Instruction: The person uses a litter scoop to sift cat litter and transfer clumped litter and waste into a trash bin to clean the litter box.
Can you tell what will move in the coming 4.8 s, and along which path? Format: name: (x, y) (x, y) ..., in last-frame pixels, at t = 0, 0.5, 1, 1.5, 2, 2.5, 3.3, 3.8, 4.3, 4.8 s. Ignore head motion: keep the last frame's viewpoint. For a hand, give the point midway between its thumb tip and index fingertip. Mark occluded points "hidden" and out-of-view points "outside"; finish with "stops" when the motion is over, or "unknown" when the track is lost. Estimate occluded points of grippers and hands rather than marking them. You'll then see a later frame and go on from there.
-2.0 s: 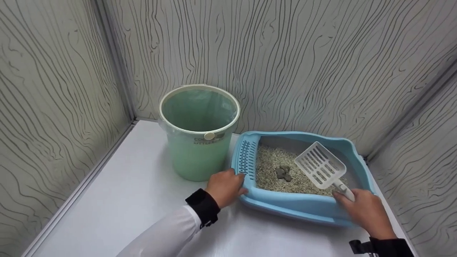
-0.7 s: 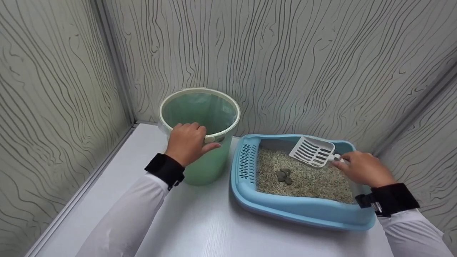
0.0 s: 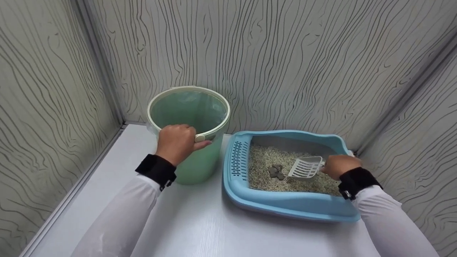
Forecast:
white slotted litter scoop: (308, 168) (299, 166) (285, 161) (278, 157) (287, 149) (303, 145) (302, 145) (299, 149) (297, 151) (296, 152)
gray litter clump: (277, 168) (277, 168) (277, 162) (276, 155) (276, 149) (289, 142) (302, 150) (299, 152) (297, 153) (296, 156)
right hand: (331, 179) (321, 177) (303, 175) (296, 172) (311, 164) (327, 166) (325, 168) (322, 172) (320, 173) (319, 176)

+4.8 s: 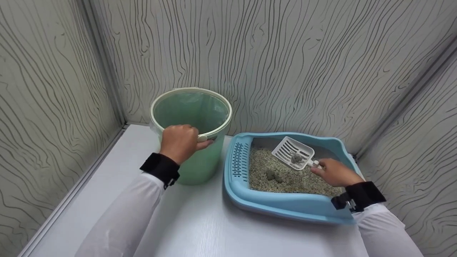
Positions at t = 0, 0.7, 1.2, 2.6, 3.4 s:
white slotted litter scoop: (296, 154) (295, 154) (296, 152) (298, 145) (251, 103)
gray litter clump: (296, 158) (295, 158) (296, 156) (298, 149) (251, 108)
right hand: (318, 178) (318, 178) (317, 176) (320, 167) (275, 127)

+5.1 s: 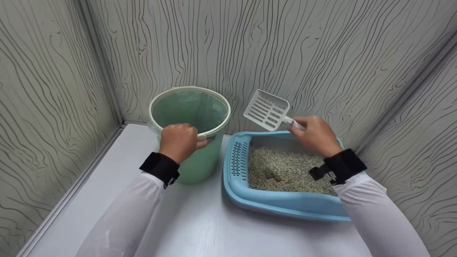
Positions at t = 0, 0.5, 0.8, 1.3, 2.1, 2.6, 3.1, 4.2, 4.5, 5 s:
white slotted litter scoop: (269, 111) (291, 150) (302, 165) (299, 177) (278, 167) (272, 162) (279, 155) (294, 148) (293, 148) (290, 150)
gray litter clump: (278, 178) (278, 178) (278, 178) (278, 178) (271, 165) (272, 160) (273, 155) (286, 147) (286, 149) (281, 151)
right hand: (292, 133) (316, 164) (327, 172) (319, 179) (299, 174) (291, 172) (303, 168) (317, 173) stops

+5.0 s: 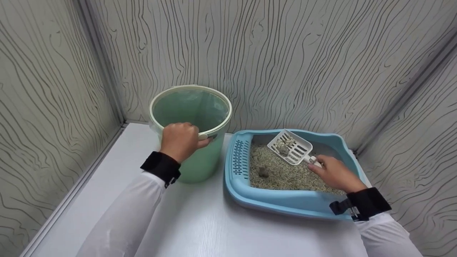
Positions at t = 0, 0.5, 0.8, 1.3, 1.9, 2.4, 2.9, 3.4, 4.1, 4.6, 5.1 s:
white slotted litter scoop: (292, 148) (288, 154) (288, 157) (289, 157) (290, 157) (292, 154) (292, 154) (291, 152) (291, 139) (275, 114) (233, 97)
gray litter clump: (283, 150) (281, 157) (282, 158) (282, 159) (282, 160) (284, 154) (284, 153) (282, 151) (281, 138) (267, 115) (225, 101)
right hand: (317, 174) (315, 176) (313, 177) (315, 178) (317, 179) (318, 175) (318, 175) (317, 174) (316, 161) (303, 139) (259, 119)

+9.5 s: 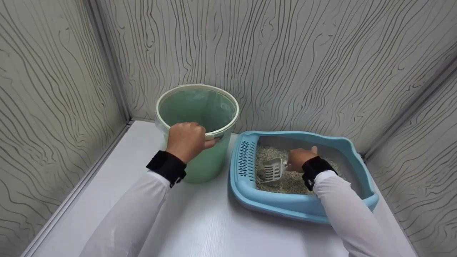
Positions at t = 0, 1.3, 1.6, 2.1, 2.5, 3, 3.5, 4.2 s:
white slotted litter scoop: (273, 170) (293, 159) (299, 156) (307, 149) (307, 145) (308, 145) (309, 147) (301, 154)
gray litter clump: hidden (288, 164) (293, 158) (300, 150) (299, 145) (303, 144) (302, 146) (292, 159)
right hand: (293, 174) (319, 171) (326, 171) (335, 175) (330, 174) (329, 173) (330, 176) (324, 181)

